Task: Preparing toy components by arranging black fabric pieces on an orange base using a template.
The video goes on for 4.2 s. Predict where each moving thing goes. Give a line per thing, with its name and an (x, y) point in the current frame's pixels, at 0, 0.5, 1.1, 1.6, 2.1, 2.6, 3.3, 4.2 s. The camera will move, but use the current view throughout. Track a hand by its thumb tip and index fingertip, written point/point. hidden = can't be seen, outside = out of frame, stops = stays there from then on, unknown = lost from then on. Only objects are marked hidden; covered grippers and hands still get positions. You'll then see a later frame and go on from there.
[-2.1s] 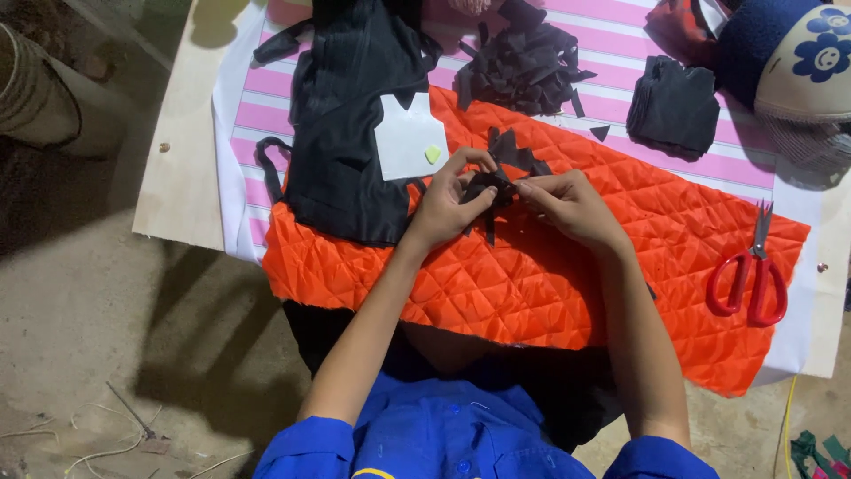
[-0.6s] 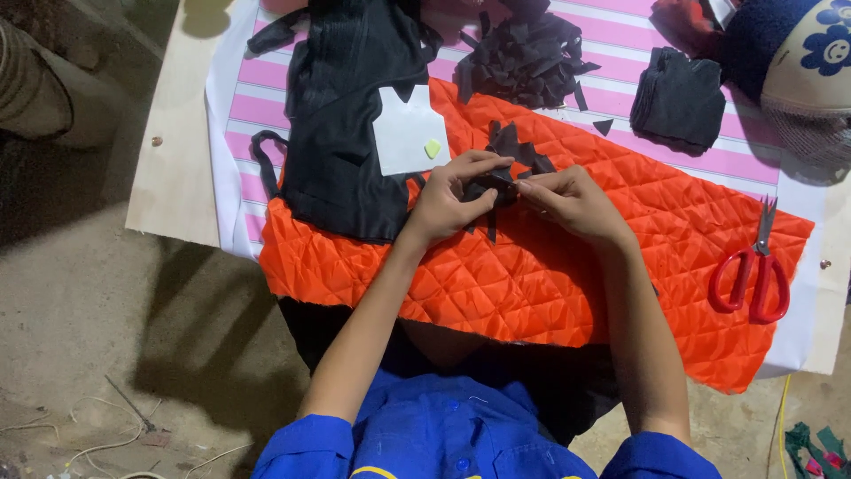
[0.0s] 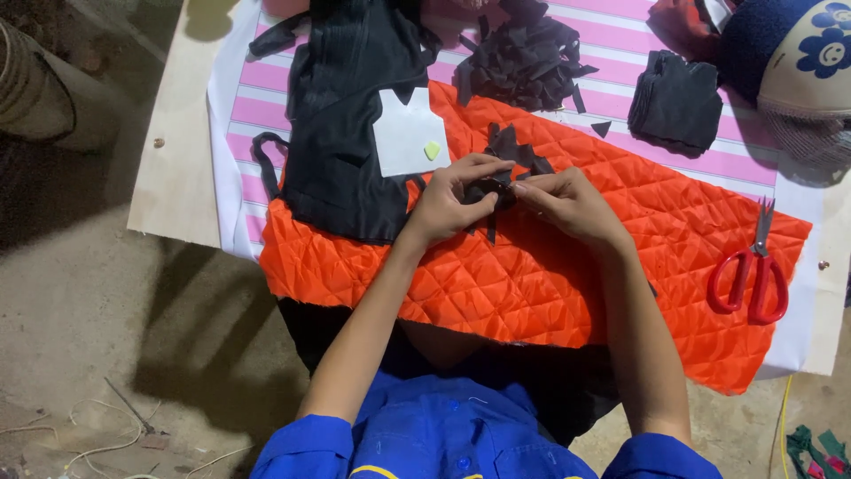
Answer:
small black fabric cutout: (487, 188) (482, 181) (515, 182) (541, 211) (505, 187) (495, 181) stops
silver thread snips: (521, 190) (543, 161) (549, 186) (544, 181) (540, 177) (545, 185) (556, 178) (535, 191)
left hand: (497, 200)/(510, 163) (494, 183)/(492, 134) (503, 186)/(517, 141) (533, 221)/(531, 176) (523, 201)/(520, 158) (511, 185)/(511, 150) (513, 198)/(513, 170) (518, 198)/(509, 148)
right hand: (515, 192)/(508, 214) (542, 161)/(532, 157) (537, 201)/(531, 181) (555, 182)/(550, 163) (554, 194)/(555, 176) (524, 193)/(531, 206) (528, 176)/(529, 171) (550, 193)/(537, 218)

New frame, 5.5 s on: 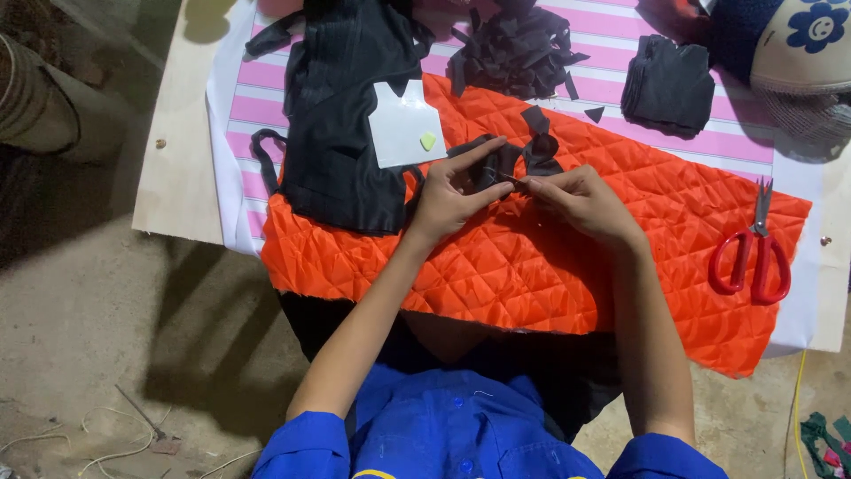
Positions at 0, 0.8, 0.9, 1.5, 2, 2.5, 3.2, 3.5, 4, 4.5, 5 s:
silver thread snips: (520, 181) (518, 182) (519, 183) (523, 184) (527, 181) (563, 172) (573, 163) (569, 161) (564, 154) (528, 180) (523, 184)
left hand: (516, 191)/(504, 136) (520, 195)/(511, 138) (519, 195)/(510, 137) (523, 196)/(516, 138) (506, 179)/(505, 136) (515, 190)/(510, 135) (501, 170)/(511, 141) (510, 186)/(511, 146) (499, 176)/(490, 123) (499, 176)/(486, 119) (505, 186)/(495, 126)
right hand: (529, 185)/(519, 202) (529, 184)/(524, 210) (529, 183)/(525, 211) (532, 184)/(521, 201) (539, 184)/(526, 198) (529, 179)/(528, 181) (523, 182)/(534, 177) (521, 187)/(533, 178) (565, 145)/(549, 175) (530, 176)/(551, 217) (526, 182)/(545, 221)

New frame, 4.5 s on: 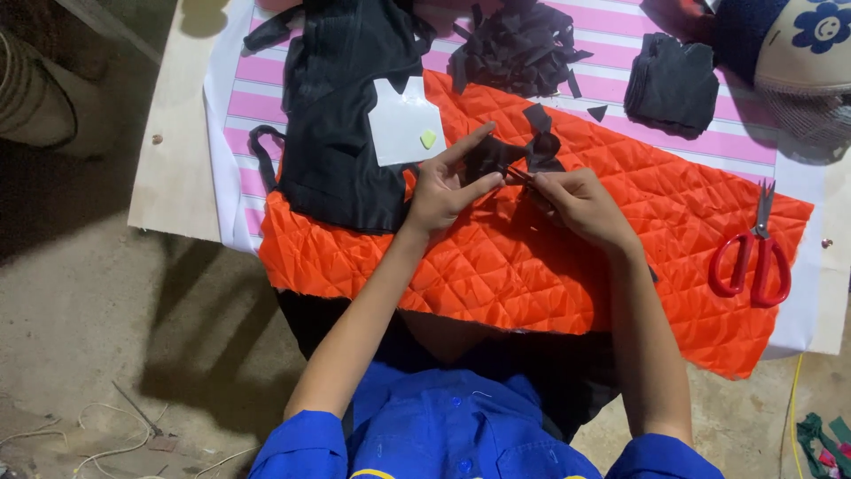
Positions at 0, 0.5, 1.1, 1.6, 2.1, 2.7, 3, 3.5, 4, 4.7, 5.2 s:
small black fabric cutout: (489, 160) (492, 166) (494, 165) (494, 170) (491, 166) (488, 167) (491, 167) (496, 173) (499, 175) (505, 172) (507, 174)
left hand: (500, 176)/(487, 118) (506, 186)/(497, 125) (509, 186)/(497, 123) (510, 192)/(502, 128) (510, 187)/(502, 127) (503, 176)/(493, 137) (500, 182)/(497, 141) (502, 191)/(509, 149) (501, 194)/(509, 149) (507, 197)/(515, 144) (507, 201)/(518, 147)
right hand: (532, 176)/(553, 217) (527, 181)/(546, 221) (526, 186)/(520, 209) (526, 190)/(521, 213) (532, 183)/(516, 189) (528, 182)/(519, 204) (522, 184)/(503, 184) (523, 193)/(520, 217) (522, 195)/(525, 222) (520, 193)/(519, 219) (519, 191)/(536, 226)

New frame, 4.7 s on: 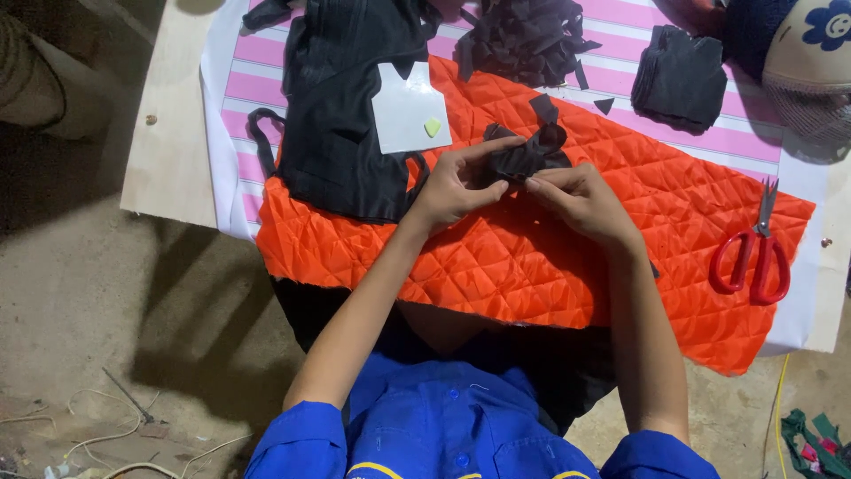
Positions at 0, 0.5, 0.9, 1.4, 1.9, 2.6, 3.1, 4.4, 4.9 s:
small black fabric cutout: (512, 162) (514, 164) (517, 163) (518, 162) (516, 163) (513, 156) (499, 170) (621, 242) (758, 32)
silver thread snips: (529, 185) (529, 185) (526, 184) (528, 184) (528, 183) (543, 176) (537, 161) (582, 175) (582, 175)
left hand: (513, 187)/(523, 134) (513, 192)/(526, 137) (513, 195)/(527, 138) (513, 196)/(527, 140) (511, 196)/(526, 142) (514, 184)/(521, 130) (524, 181)/(530, 150) (596, 225)/(612, 213) (686, 68)/(705, 57)
right hand: (526, 184)/(524, 211) (526, 182)/(541, 218) (526, 183)/(544, 218) (523, 184)/(539, 221) (522, 184)/(524, 215) (546, 169)/(549, 199) (523, 203)/(541, 144) (670, 232)/(658, 227) (777, 86)/(779, 65)

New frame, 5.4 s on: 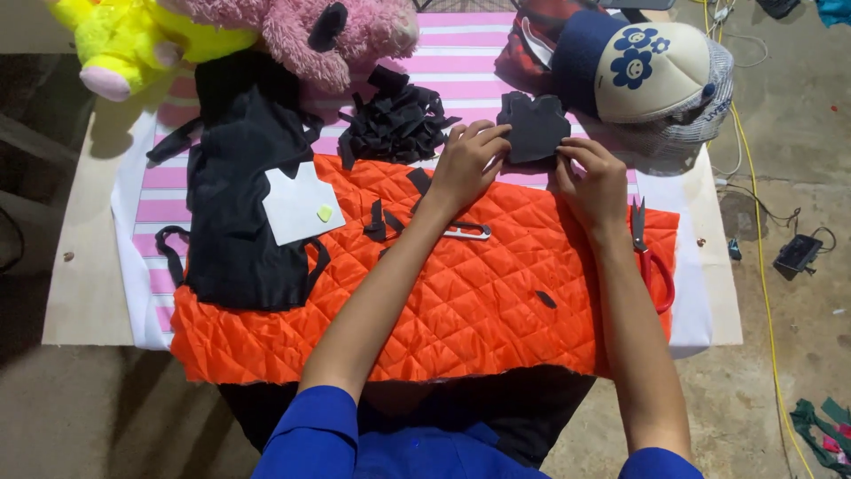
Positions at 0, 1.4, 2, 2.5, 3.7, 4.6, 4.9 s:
bunch of black fabric trimmings: (383, 221) (383, 221) (383, 221) (383, 221) (353, 259) (383, 265) (393, 261)
left hand: (501, 158)/(509, 148) (522, 164)/(524, 131) (523, 166)/(530, 142) (441, 133)/(461, 77) (366, 258)/(368, 219) (385, 270)/(393, 254) (399, 275)/(409, 241)
right hand: (560, 158)/(557, 148) (555, 151)/(561, 139) (543, 156)/(548, 140) (513, 170)/(521, 172) (391, 258)/(369, 239) (404, 273)/(397, 261) (409, 270)/(404, 258)

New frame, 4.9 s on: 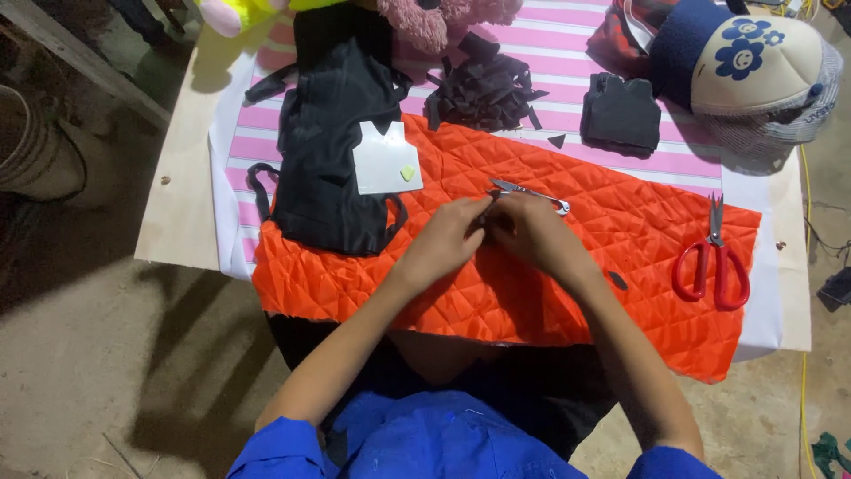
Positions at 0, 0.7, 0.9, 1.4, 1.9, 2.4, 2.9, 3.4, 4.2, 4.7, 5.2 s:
white vest-shaped template: (386, 160) (386, 160) (385, 158) (420, 162) (428, 161) stops
yellow tailor's chalk: (408, 173) (408, 173) (406, 172) (451, 161) stops
long black fabric piece: hidden hidden hidden hidden (361, 197) (421, 218) (507, 257) (536, 222) (501, 255) (491, 244) (493, 239)
left hand: (484, 235)/(497, 203) (388, 200)/(364, 161) (390, 203)/(370, 162) (347, 198)/(327, 170) (350, 205)/(353, 203) (405, 196)/(393, 181) (494, 253)/(525, 218) (478, 268)/(474, 265) (505, 260)/(492, 228) (486, 205)/(487, 165) (521, 258)/(516, 209)
right hand: (491, 232)/(488, 220) (410, 187)/(423, 169) (394, 181)/(416, 160) (443, 176)/(457, 146) (351, 157)/(358, 174) (441, 204)/(430, 196) (522, 251)/(507, 226) (597, 202)/(596, 193) (532, 226)/(539, 179) (535, 174)/(540, 137) (544, 216)/(543, 181)

